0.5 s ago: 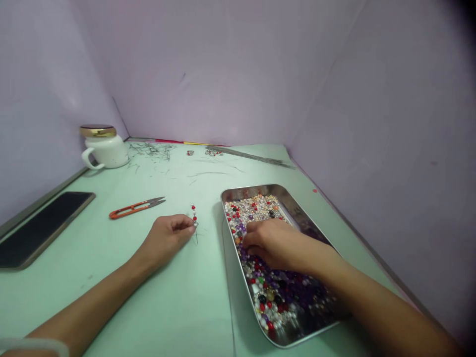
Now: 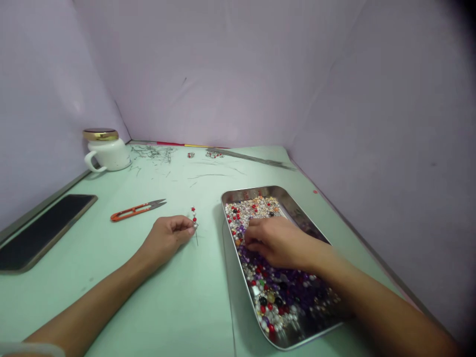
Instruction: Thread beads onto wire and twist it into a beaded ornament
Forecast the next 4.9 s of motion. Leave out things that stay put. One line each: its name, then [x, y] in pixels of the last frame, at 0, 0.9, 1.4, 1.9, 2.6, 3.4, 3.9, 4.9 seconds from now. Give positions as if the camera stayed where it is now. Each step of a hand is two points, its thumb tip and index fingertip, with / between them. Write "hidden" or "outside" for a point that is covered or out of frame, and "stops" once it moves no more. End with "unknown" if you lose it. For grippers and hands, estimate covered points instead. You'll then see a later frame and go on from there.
metal tray of beads: [281, 265] [284, 258] [284, 203] [284, 196] stops
orange thread snips: [138, 209] [138, 209] [138, 209] [138, 209] [131, 213] [164, 216] [183, 234] [187, 239]
beaded wire sprig: [194, 219] [200, 220] [203, 217] [204, 213] stops
long thin wire: [230, 299] [230, 299] [230, 299] [224, 257] [226, 209] [230, 201] stops
small red bead: hidden hidden hidden hidden [216, 216] [198, 218] [198, 222] hidden
left hand: [196, 230]/[193, 235] [195, 229]/[201, 231] [196, 225]/[201, 227] [238, 319]/[237, 284] [165, 221]/[171, 220] [167, 210]/[172, 221] [177, 236]/[189, 232] [172, 247]/[187, 227]
right hand: [254, 245]/[250, 248] [256, 199]/[255, 204] [273, 174]/[273, 178] [285, 162]/[282, 162] [221, 212]/[223, 213] [200, 220]/[198, 221] [201, 221]/[198, 223] [194, 228]/[191, 233]

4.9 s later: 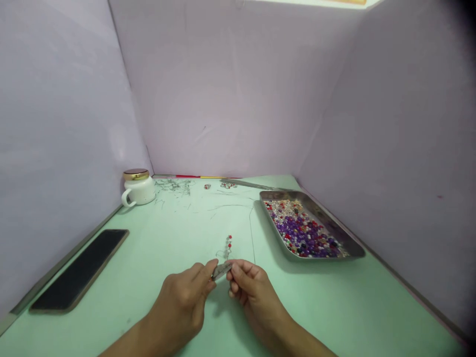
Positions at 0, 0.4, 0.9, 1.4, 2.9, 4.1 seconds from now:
left hand: [208, 283]/[222, 262] [209, 284]/[222, 266] [208, 273]/[215, 271] [212, 281]/[218, 261] [211, 280]/[218, 281] [209, 282]/[220, 265]
right hand: [231, 263]/[226, 268] [231, 263]/[226, 267] [230, 261]/[226, 263] [231, 263]/[229, 258] [228, 265]/[224, 262] [228, 269]/[224, 273]

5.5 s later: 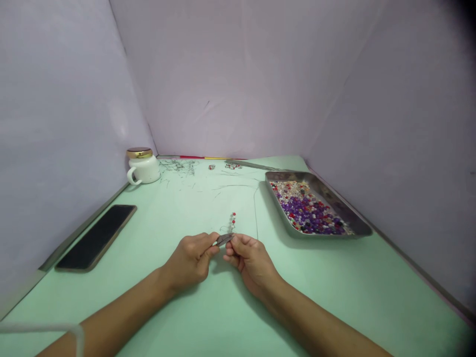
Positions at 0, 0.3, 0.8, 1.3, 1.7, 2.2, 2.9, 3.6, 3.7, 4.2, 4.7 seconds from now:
orange thread snips: [217, 243] [218, 242] [218, 239] [217, 243] [212, 233] [219, 241] [220, 245] [218, 247] [216, 245] stops
left hand: [216, 247]/[218, 254] [216, 248]/[221, 248] [217, 245]/[218, 258] [219, 248]/[220, 259] [213, 237]/[213, 248] [215, 249]/[225, 237] [216, 253]/[224, 254] [215, 253]/[223, 255] [215, 251]/[222, 255] [217, 249]/[224, 244] [215, 250]/[225, 235]
right hand: [230, 235]/[227, 240] [231, 235]/[229, 239] [229, 236]/[226, 235] [228, 239]/[227, 247] [238, 231]/[236, 228] [232, 238]/[227, 238] [231, 242]/[228, 245] [231, 241]/[229, 243] [234, 239]/[230, 242] [236, 236]/[233, 233] [236, 237]/[227, 239]

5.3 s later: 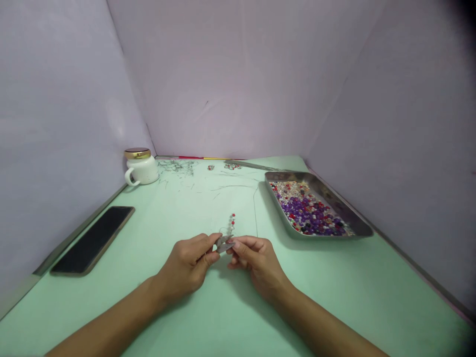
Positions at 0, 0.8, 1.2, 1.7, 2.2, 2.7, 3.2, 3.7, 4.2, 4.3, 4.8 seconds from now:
orange thread snips: [219, 245] [220, 250] [219, 250] [218, 249] [219, 248] [218, 250] [209, 236] [205, 240] [203, 242] [202, 242] [193, 235]
small red bead: [230, 243] hidden hidden hidden hidden hidden [223, 248] [221, 250] [213, 293] stops
left hand: [214, 254]/[226, 240] [214, 260]/[227, 241] [214, 259]/[226, 249] [214, 257]/[224, 254] [213, 257]/[226, 240] [214, 256]/[223, 257] [219, 242]/[220, 233] [220, 246]/[220, 238] [218, 247]/[218, 237] [216, 245]/[216, 235] [206, 236]/[205, 227]
right hand: [233, 243]/[227, 245] [230, 247]/[226, 249] [230, 246]/[225, 249] [229, 245]/[225, 246] [228, 249]/[225, 249] [229, 246]/[225, 247] [225, 248]/[220, 250] [222, 253]/[218, 252] [221, 250]/[217, 250] [222, 249]/[218, 248] [222, 287]/[212, 285]

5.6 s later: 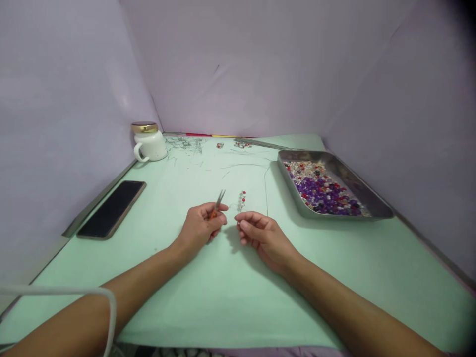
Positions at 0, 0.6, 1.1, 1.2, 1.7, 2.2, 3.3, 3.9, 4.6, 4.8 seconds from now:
orange thread snips: [214, 210] [227, 215] [231, 219] [231, 219] [232, 218] [232, 218] [232, 219] [221, 205] [226, 210] [227, 212]
small red bead: [239, 221] [247, 211] [247, 214] [247, 214] [247, 213] [248, 214] [248, 214] [249, 209] stops
left hand: [228, 215]/[228, 208] [231, 224]/[237, 211] [229, 228]/[238, 212] [229, 229]/[239, 213] [227, 226]/[236, 214] [225, 225]/[235, 213] [224, 224]/[233, 218] [223, 212]/[228, 207] [226, 217]/[232, 208] [226, 219]/[233, 211]
right hand: [241, 222]/[238, 219] [248, 213]/[246, 208] [247, 215]/[244, 211] [248, 214]/[244, 210] [248, 213]/[242, 211] [248, 213]/[242, 211] [247, 213]/[244, 211] [249, 210]/[246, 206] stops

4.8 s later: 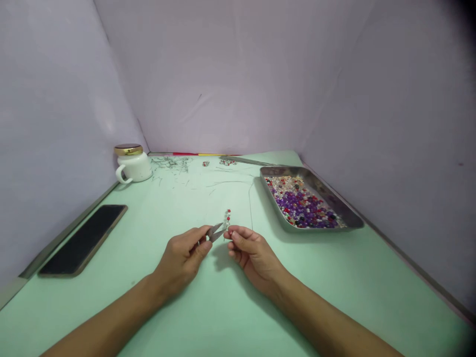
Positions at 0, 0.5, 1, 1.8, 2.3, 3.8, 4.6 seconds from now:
orange thread snips: [210, 236] [214, 242] [214, 244] [213, 244] [214, 245] [204, 232] [215, 244]
small red bead: [230, 233] [228, 237] [227, 242] [226, 240] [226, 244] [225, 237] hidden
left hand: [209, 244]/[216, 234] [210, 253]/[220, 237] [209, 252]/[218, 241] [206, 251]/[215, 246] [207, 254]/[218, 242] [203, 241]/[210, 226] [209, 252]/[217, 235]
right hand: [231, 233]/[230, 229] [229, 238]/[229, 234] [227, 242]/[230, 239] [225, 242]/[228, 239] [223, 243]/[220, 246] [227, 238]/[223, 239] [226, 245]/[219, 249]

